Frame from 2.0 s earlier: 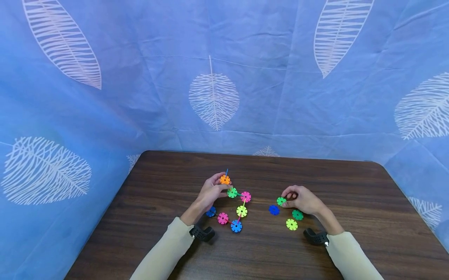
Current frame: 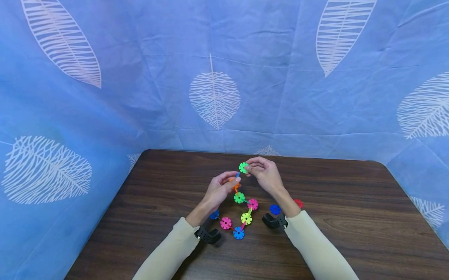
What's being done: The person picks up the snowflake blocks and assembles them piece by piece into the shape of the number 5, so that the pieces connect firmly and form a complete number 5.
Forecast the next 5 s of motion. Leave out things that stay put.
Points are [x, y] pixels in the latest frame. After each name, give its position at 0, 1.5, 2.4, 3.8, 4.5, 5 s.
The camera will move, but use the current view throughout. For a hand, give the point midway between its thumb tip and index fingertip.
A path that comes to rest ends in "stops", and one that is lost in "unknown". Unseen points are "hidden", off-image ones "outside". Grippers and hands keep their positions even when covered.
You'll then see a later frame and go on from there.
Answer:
light green snowflake block: [243, 167] [241, 169] [240, 168] [236, 171] [227, 175] [227, 176]
left hand: [244, 176] [245, 175] [245, 174] [242, 175] [235, 178] [234, 179]
right hand: [251, 165] [248, 167] [248, 169] [251, 172] [271, 191] [276, 204]

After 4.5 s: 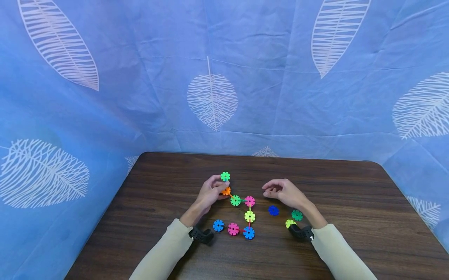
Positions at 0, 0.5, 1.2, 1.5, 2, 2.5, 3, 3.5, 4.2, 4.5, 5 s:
light green snowflake block: [225, 177] [225, 178] [224, 181] [224, 181] [225, 180] [227, 178] [230, 175] [234, 175] stops
dark blue snowflake block: [274, 211] [274, 211] [273, 210] [273, 210] [274, 206] [264, 189] [249, 176] [245, 173] [243, 172] [242, 171] [241, 169]
left hand: [233, 180] [232, 180] [231, 183] [231, 183] [231, 182] [233, 179] [236, 177] [240, 176] [242, 178] [242, 177] [241, 174]
right hand: [269, 192] [274, 205] [277, 209] [277, 209] [278, 204] [268, 188] [254, 175] [250, 170] [249, 169] stops

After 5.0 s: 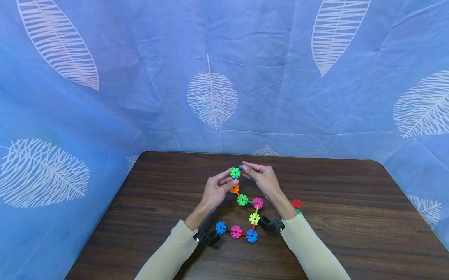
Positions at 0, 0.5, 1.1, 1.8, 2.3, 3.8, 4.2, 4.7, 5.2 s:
multicolored snowflake block chain: [243, 200] [244, 202] [243, 202] [244, 203] [242, 204] [238, 206] stops
light green snowflake block: [235, 173] [238, 174] [236, 174] [236, 176] [233, 177] [227, 182] [226, 182] [225, 183] [224, 180]
dark blue snowflake block: [241, 168] [243, 169] [242, 169] [242, 171] [240, 172] [233, 176] stops
red snowflake block: [297, 205] [297, 205] [297, 205] [297, 205] [297, 205] [297, 205] [297, 202] [292, 195] [272, 180]
left hand: [241, 173] [242, 175] [242, 175] [242, 178] [239, 178] [233, 182] [233, 184] [234, 182] [236, 175]
right hand: [248, 165] [249, 166] [248, 166] [249, 168] [262, 174] [301, 201] [302, 202] [298, 193] [279, 178]

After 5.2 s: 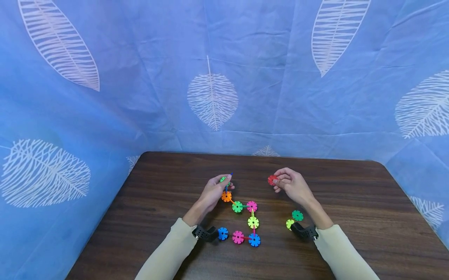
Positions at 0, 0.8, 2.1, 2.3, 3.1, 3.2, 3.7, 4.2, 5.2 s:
light green snowflake block: [224, 180] [226, 180] [232, 184] [232, 184] [230, 184] [230, 184] [228, 186] [226, 188] [221, 189]
red snowflake block: [272, 180] [247, 169] [243, 174] [244, 174] [242, 175] [241, 175] [236, 175] [234, 177] [227, 177]
left hand: [236, 175] [239, 174] [245, 178] [245, 178] [243, 178] [242, 178] [238, 177] [236, 179] [230, 176]
right hand: [279, 179] [254, 167] [250, 172] [251, 173] [252, 172] [254, 172] [275, 176] [293, 193] [303, 213]

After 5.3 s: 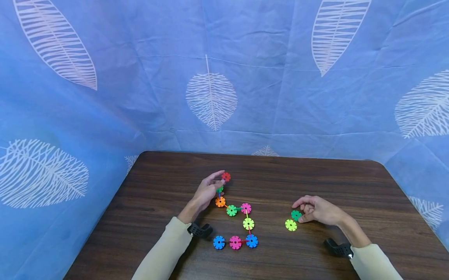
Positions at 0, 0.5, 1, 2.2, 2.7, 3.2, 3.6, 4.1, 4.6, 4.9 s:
multicolored snowflake block chain: [232, 211] [232, 211] [233, 212] [236, 214] stops
light green snowflake block: [220, 189] [221, 189] [222, 189] [226, 188] stops
red snowflake block: [226, 177] [227, 177] [228, 177] [235, 177] stops
dark green snowflake block: [296, 215] [296, 215] [294, 209] [251, 180] [246, 179] [245, 177] stops
left hand: [228, 176] [230, 176] [232, 176] [239, 177] stops
right hand: [302, 214] [302, 215] [300, 206] [258, 178] [253, 176] stops

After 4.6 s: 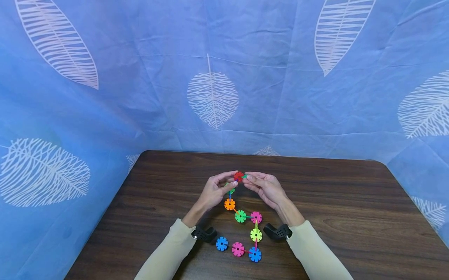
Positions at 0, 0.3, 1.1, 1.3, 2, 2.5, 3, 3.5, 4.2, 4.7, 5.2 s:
red snowflake block: [239, 177] [238, 177] [235, 179] [234, 180] [232, 182] [232, 182] [232, 183] [231, 183] [231, 180] [233, 180] [235, 180]
neon yellow snowflake block: [292, 224] [292, 224] [292, 224] [292, 224] [292, 224] [292, 224] [291, 224] [290, 217] [286, 211] [268, 189] [256, 180]
right hand: [253, 175] [252, 175] [264, 180] [270, 185] [290, 208] [295, 221] [296, 224] [294, 215] [292, 208] [274, 189] [262, 178]

